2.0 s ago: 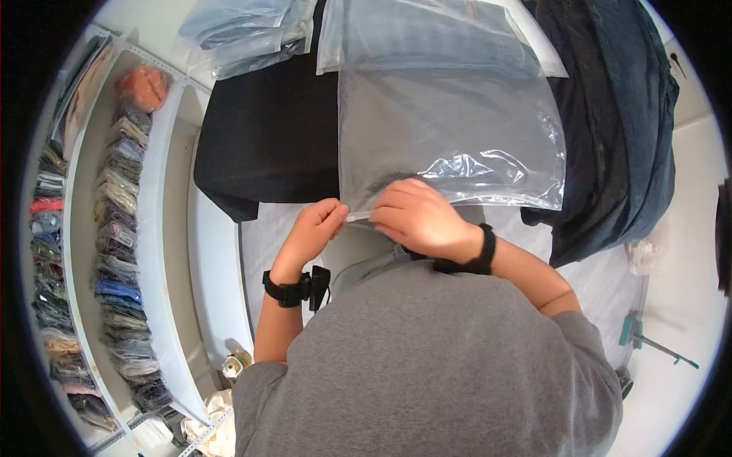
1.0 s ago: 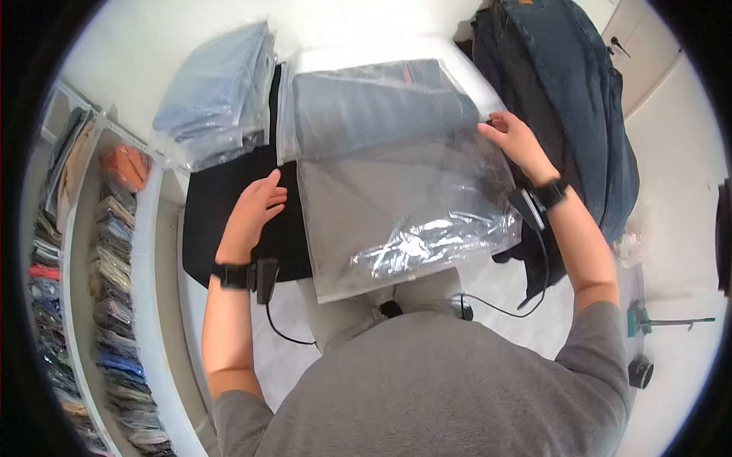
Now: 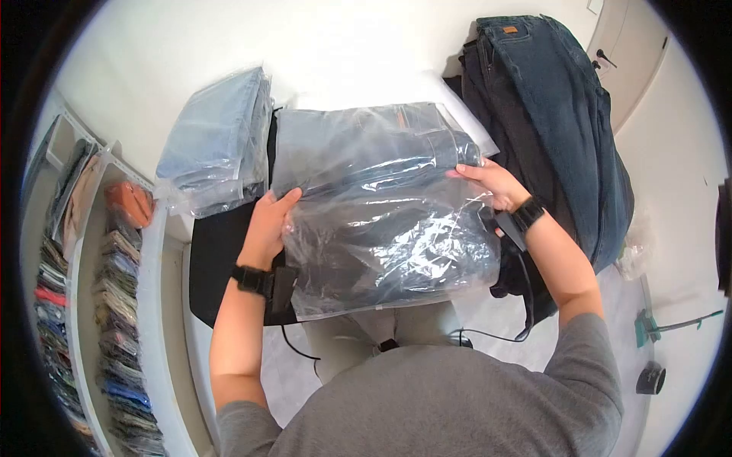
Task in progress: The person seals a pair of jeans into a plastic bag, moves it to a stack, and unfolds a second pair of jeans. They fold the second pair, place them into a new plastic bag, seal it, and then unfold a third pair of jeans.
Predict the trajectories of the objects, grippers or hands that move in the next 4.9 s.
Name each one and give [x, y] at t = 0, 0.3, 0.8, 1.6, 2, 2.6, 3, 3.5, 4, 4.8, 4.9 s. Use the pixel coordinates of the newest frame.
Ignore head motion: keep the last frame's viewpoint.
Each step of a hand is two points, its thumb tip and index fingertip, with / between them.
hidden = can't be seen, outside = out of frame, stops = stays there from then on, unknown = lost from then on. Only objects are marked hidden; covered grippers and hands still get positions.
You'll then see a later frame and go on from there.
folded blue jeans in clear plastic bag: [383, 192] [377, 241] [386, 242] [374, 222] [373, 202] [372, 205] [376, 217] [376, 236] [374, 230] stops
left hand: [299, 187]/[298, 189] [299, 265]/[301, 268] [304, 307]/[298, 277] [278, 230]/[290, 238] [278, 192]/[289, 211] [266, 242]/[274, 251] [260, 250]/[270, 267] [281, 277]/[286, 287] [356, 275]/[353, 231] [354, 272]/[354, 232] [347, 272]/[348, 230]
right hand: [458, 169]/[452, 163] [466, 236]/[461, 229] [512, 272]/[500, 226] [483, 196]/[474, 205] [468, 171]/[460, 181] [487, 209]/[479, 216] [496, 209]/[491, 227] [402, 277]/[398, 248] [406, 251]/[400, 219] [402, 250]/[400, 221] [409, 247]/[405, 216]

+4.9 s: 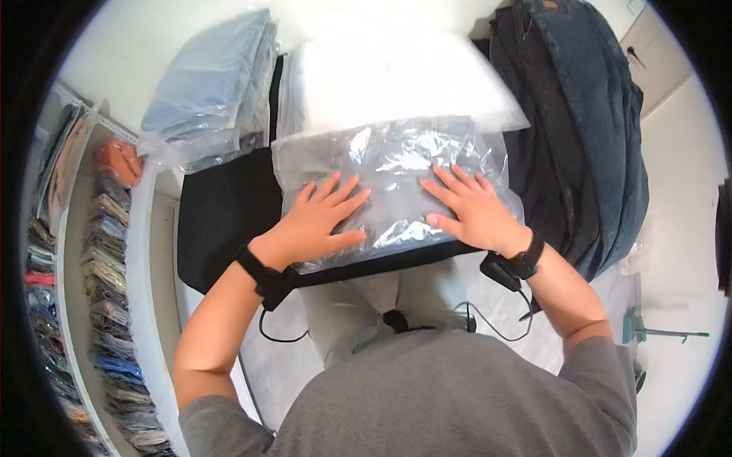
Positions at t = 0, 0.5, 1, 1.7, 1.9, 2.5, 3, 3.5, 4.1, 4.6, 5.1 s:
left hand: [360, 240]/[363, 191] [340, 210]/[359, 171] [342, 210]/[361, 173] [372, 237]/[372, 195] [374, 230]/[370, 192] [345, 231]/[339, 188] [330, 199]/[341, 156] [334, 193]/[345, 155] [335, 195]/[346, 157] [336, 195]/[346, 157] [291, 203]/[294, 163]
right hand: [432, 217]/[429, 180] [438, 194]/[413, 176] unknown

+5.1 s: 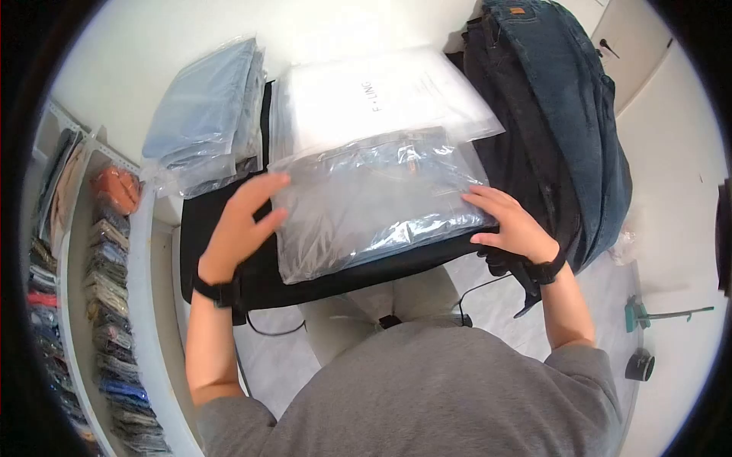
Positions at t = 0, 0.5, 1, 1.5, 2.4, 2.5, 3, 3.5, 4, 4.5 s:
folded blue jeans in clear plastic bag: [377, 203] [378, 202] [376, 158] [379, 207] [372, 215] [372, 214] [336, 186] [174, 95] [188, 95] [193, 99]
left hand: [287, 219]/[288, 183] [306, 283]/[303, 237] [263, 166]/[262, 155] [272, 178]/[284, 188] [266, 228]/[285, 228] [261, 228]/[287, 226] [220, 240]/[229, 216] [139, 137]/[142, 138] [184, 117]/[174, 122] [166, 142]/[153, 130]
right hand: [476, 239]/[465, 201] [480, 233]/[477, 191] [496, 147]/[492, 143] [459, 146]/[455, 164] [479, 212]/[466, 205] [487, 212]/[471, 200] [503, 164]/[477, 136] [241, 8]/[242, 17] [211, 129]/[216, 85] [230, 149]/[202, 114]

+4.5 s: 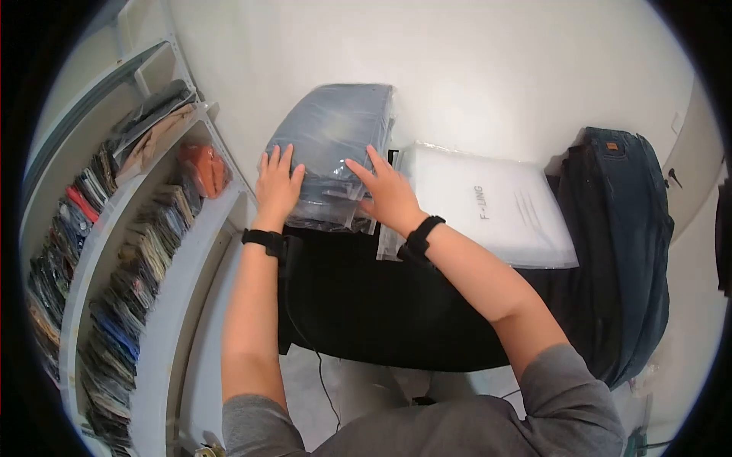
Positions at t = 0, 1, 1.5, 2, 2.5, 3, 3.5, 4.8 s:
dark blue jeans with tan patch: [635, 238] [634, 233] [644, 251] [619, 292] [554, 315] [550, 305] [580, 336] [583, 433]
left hand: [300, 165]/[289, 146] [435, 301]/[417, 316] [435, 300]/[418, 316] [436, 299]/[418, 317] [507, 307]/[492, 308] [512, 318]/[499, 313] [540, 334]/[520, 299] [639, 416]/[643, 400]
right hand: [361, 205]/[351, 162] [616, 243]/[621, 235] [661, 212]/[660, 216] [591, 394]/[585, 378] [574, 247]/[574, 228] [568, 226]/[567, 218] [694, 286]/[697, 271] unknown

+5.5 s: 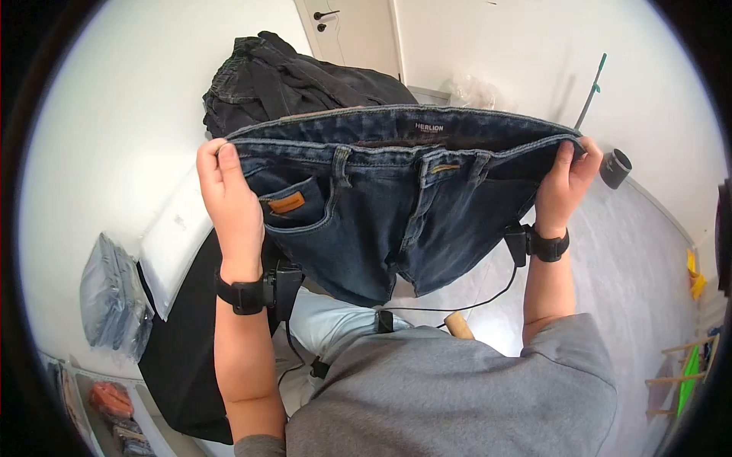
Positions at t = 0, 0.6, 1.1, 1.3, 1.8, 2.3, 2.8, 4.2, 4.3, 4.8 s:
dark blue jeans with tan patch: [400, 206] [458, 258] [344, 223] [345, 223] [356, 174] [380, 200] [386, 210] [376, 232] [374, 226] [357, 213]
left hand: [228, 144]/[237, 143] [158, 161]/[181, 173] [252, 88]/[280, 95] [269, 85]/[293, 97] [182, 66]/[210, 44] [368, 156]/[361, 131] [344, 158]/[353, 136] [313, 174]/[308, 150] [283, 165]/[283, 137] [171, 108]/[161, 91]
right hand: [564, 140]/[572, 137] [554, 111]/[545, 84] [311, 95]/[298, 78] [318, 104]/[307, 88] [369, 62]/[373, 55] [366, 133]/[372, 115] [426, 260]/[422, 240] [442, 289]/[440, 281] [440, 286]/[439, 275] [437, 275]/[436, 264]

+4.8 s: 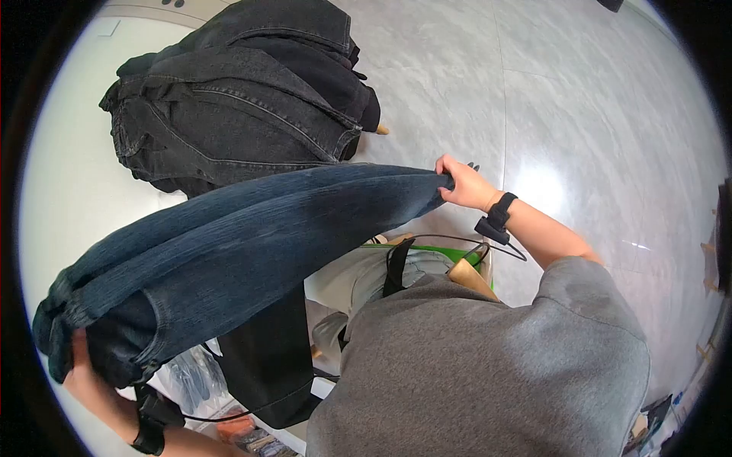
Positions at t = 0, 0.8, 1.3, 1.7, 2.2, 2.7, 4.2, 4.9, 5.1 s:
dark blue jeans with tan patch: [252, 246] [168, 350] [227, 323] [214, 304] [207, 312] [224, 345] [235, 323] [244, 301] [260, 282]
left hand: [74, 324]/[63, 311] outside [252, 409]/[248, 409] [248, 411]/[258, 409] [248, 410]/[259, 409] [238, 419]/[236, 423] [218, 362]/[213, 358] [227, 354]/[226, 355] [228, 354]/[225, 354]
right hand: [441, 192]/[434, 177] [164, 42]/[166, 27] [163, 177]/[148, 191] [167, 110]/[180, 86] [142, 100]/[146, 74] [243, 330]/[238, 325] [282, 374]/[281, 365] [290, 363]/[281, 363] [243, 316]/[254, 311]

